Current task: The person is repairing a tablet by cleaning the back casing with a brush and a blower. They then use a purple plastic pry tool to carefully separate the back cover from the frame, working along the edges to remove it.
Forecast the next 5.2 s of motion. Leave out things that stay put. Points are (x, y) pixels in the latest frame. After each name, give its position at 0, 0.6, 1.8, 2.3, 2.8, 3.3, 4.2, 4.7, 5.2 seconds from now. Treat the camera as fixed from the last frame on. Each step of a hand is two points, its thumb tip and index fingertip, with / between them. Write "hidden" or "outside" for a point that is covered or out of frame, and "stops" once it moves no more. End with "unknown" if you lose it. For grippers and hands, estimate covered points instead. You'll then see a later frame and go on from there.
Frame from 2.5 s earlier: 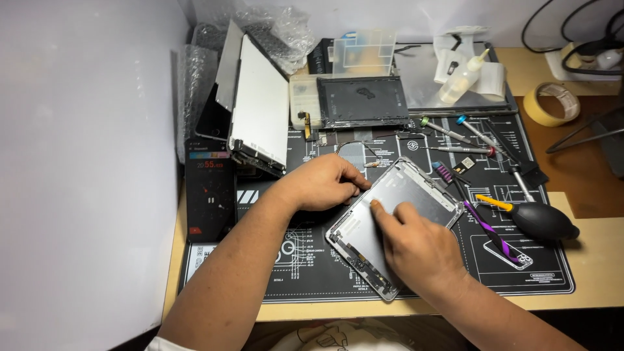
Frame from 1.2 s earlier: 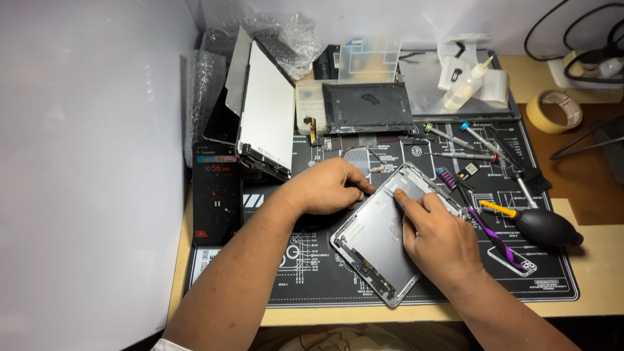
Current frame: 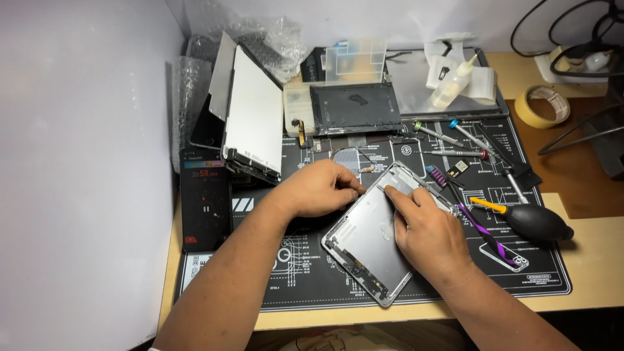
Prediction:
metal tweezers: (386, 190) (379, 196) (382, 196) (383, 195) (377, 200) (385, 193) (376, 197) stops
left hand: (353, 192)/(364, 191) (355, 192)/(364, 191) (344, 185)/(365, 180) (345, 185)/(368, 180) (344, 191)/(373, 180) (347, 186)/(368, 180) (356, 181)/(376, 173) stops
right hand: (401, 214)/(388, 194) (396, 221)/(383, 200) (401, 220)/(387, 200) (398, 220)/(386, 201) (390, 228)/(380, 198) (397, 220)/(385, 199) (393, 220)/(382, 204) (390, 228)/(375, 202) (391, 226)/(377, 202)

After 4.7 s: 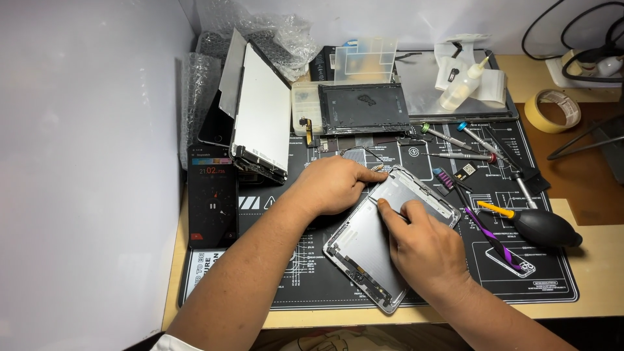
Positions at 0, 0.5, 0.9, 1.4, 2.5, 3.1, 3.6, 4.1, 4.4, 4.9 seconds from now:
metal tweezers: (378, 203) (381, 202) (396, 201) (396, 229) (359, 259) (361, 266) stops
left hand: (357, 181)/(385, 178) (356, 182)/(384, 178) (357, 183)/(370, 174) (353, 197)/(356, 190) (355, 216)/(367, 195) (353, 215)/(367, 190) (356, 195)/(361, 195) (357, 206)/(364, 198) stops
right hand: (396, 229)/(382, 203) (397, 227)/(384, 203) (401, 210)/(396, 199) (399, 236)/(398, 228) (364, 262)/(355, 259) (359, 266)/(354, 263) (360, 265)/(357, 265) (357, 266)/(354, 265) stops

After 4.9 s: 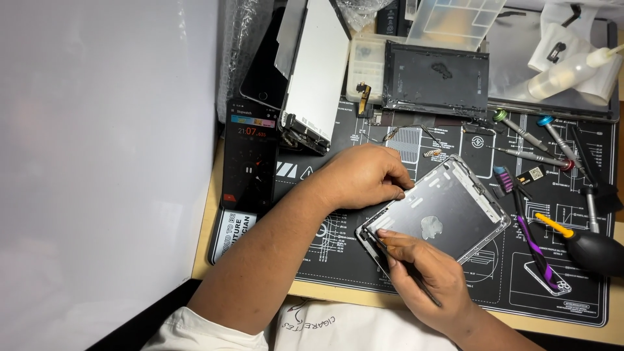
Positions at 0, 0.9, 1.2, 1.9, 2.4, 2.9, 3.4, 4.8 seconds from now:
silver tablet back casing: (433, 225) (436, 229) (437, 231) (438, 234) (437, 234) (438, 235) (438, 237) (446, 239)
metal tweezers: (402, 261) (410, 256) (410, 261) (401, 263) (408, 260) (409, 258) (413, 256) (460, 265)
right hand: (396, 261)/(389, 258) (407, 258)/(402, 254) (405, 259)/(401, 256) (398, 264)/(394, 262) (405, 257)/(399, 255) (405, 259)/(399, 256) (411, 255)/(404, 250) (451, 269)/(452, 252)

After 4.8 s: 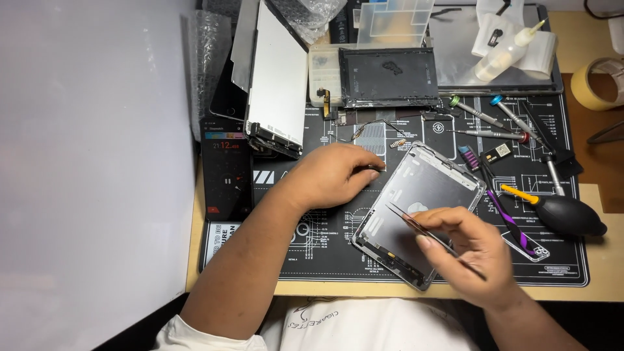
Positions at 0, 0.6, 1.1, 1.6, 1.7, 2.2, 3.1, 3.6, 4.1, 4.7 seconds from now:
silver tablet back casing: (419, 215) (419, 215) (419, 215) (423, 223) (417, 219) (404, 213) (390, 238) (410, 185) (382, 222) (410, 227)
metal tweezers: (431, 237) (441, 180) (486, 154) (500, 200) (503, 199) (489, 226) (478, 210) (478, 210) (478, 210) (447, 208)
left hand: (378, 176)/(387, 169) (388, 181)/(393, 185) (371, 173)/(344, 185) (388, 194)/(377, 183) (378, 180)/(377, 179) (391, 212)/(367, 210) (388, 261)/(409, 255) (360, 252)/(348, 231) (339, 199)/(352, 185) (382, 188)/(380, 185)
right hand: (423, 243)/(422, 226) (440, 178)/(434, 179) (505, 173)/(486, 151) (507, 210)/(508, 199) (508, 217)/(511, 197) (486, 235)/(482, 218) (452, 234)/(442, 210) (471, 225)/(476, 198) (487, 236)/(497, 222) (448, 222)/(449, 220)

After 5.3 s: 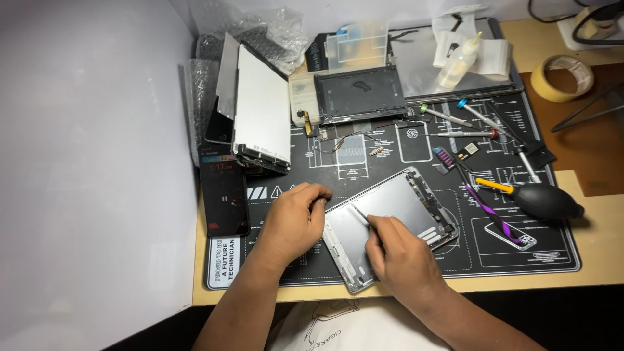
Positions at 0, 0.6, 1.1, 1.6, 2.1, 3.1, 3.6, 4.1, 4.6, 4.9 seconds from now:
silver tablet back casing: (389, 230) (396, 221) (404, 198) stops
left hand: (319, 201)/(330, 196) (339, 209)/(327, 213) (341, 221)/(344, 209) (348, 228)/(344, 216) stops
right hand: (373, 234)/(369, 222) (380, 223)/(374, 209) (377, 234)/(368, 224) (380, 232)/(371, 218) (377, 233)/(369, 219) (379, 233)/(371, 218) (381, 231)/(373, 217) (379, 234)/(369, 221) stops

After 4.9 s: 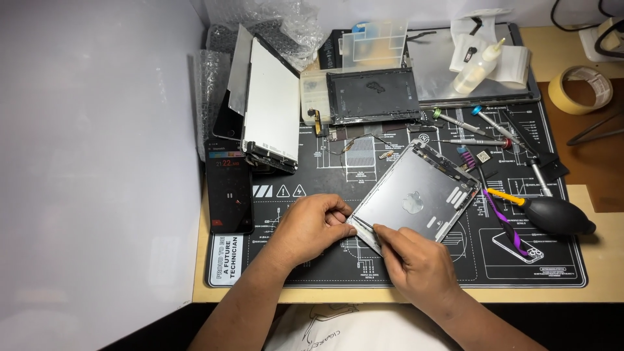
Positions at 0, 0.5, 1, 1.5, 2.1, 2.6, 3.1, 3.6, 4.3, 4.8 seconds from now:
metal tweezers: (373, 229) (375, 227) (371, 234) (370, 232) (378, 232) (389, 235) (423, 186) (405, 195) (401, 196) (410, 190)
left hand: (354, 231)/(351, 219) (355, 231)/(350, 219) (352, 238)/(352, 220) (352, 236)/(352, 220) (360, 237)/(359, 209) (361, 224)/(350, 226) (342, 203)/(327, 206) (352, 204)/(352, 200) (357, 208)/(359, 205) (356, 208)/(359, 205)
right hand: (384, 241)/(375, 227) (384, 240)/(375, 228) (381, 245)/(371, 232) (382, 245)/(372, 233) (384, 244)/(375, 234) (392, 242)/(383, 235) (432, 192)/(421, 186) (413, 199)/(401, 195) (413, 200)/(400, 195) (419, 196)/(405, 193)

